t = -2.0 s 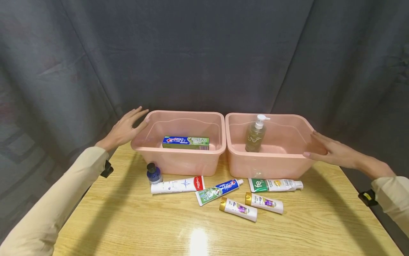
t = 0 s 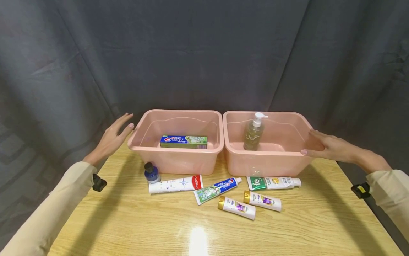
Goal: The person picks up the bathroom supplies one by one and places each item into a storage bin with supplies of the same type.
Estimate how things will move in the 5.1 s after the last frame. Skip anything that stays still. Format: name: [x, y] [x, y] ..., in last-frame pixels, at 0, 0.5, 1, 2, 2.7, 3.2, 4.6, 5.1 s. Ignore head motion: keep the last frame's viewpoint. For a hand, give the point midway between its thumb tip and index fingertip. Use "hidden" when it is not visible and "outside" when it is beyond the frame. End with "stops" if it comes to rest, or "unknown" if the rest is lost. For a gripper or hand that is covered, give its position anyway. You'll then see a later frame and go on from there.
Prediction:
left hand: [132, 120] [128, 121] [126, 121] [121, 125] [115, 130] [113, 133] [122, 151] [128, 155]

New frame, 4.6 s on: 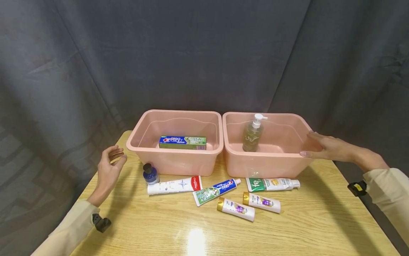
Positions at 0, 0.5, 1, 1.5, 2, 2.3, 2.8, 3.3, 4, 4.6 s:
left hand: [120, 151] [127, 155] [135, 159] [143, 162] [148, 165] [150, 165] [151, 166] stops

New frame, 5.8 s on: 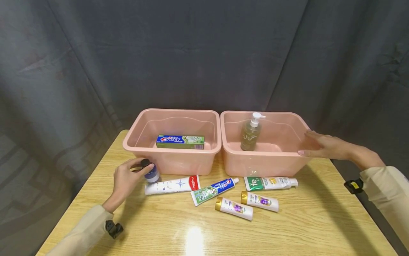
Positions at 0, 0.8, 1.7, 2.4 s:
small blue bottle with black cap: [150, 171] [158, 171] [171, 174] [184, 173]
left hand: [149, 164] [157, 164] [170, 165] [183, 163]

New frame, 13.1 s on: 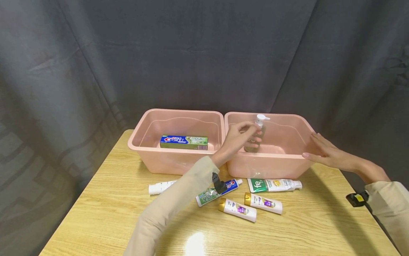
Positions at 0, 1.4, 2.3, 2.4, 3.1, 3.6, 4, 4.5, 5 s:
left hand: [264, 127] [270, 148] [270, 159] [270, 160] [265, 168] [261, 176] [258, 183] [251, 191] [249, 202]

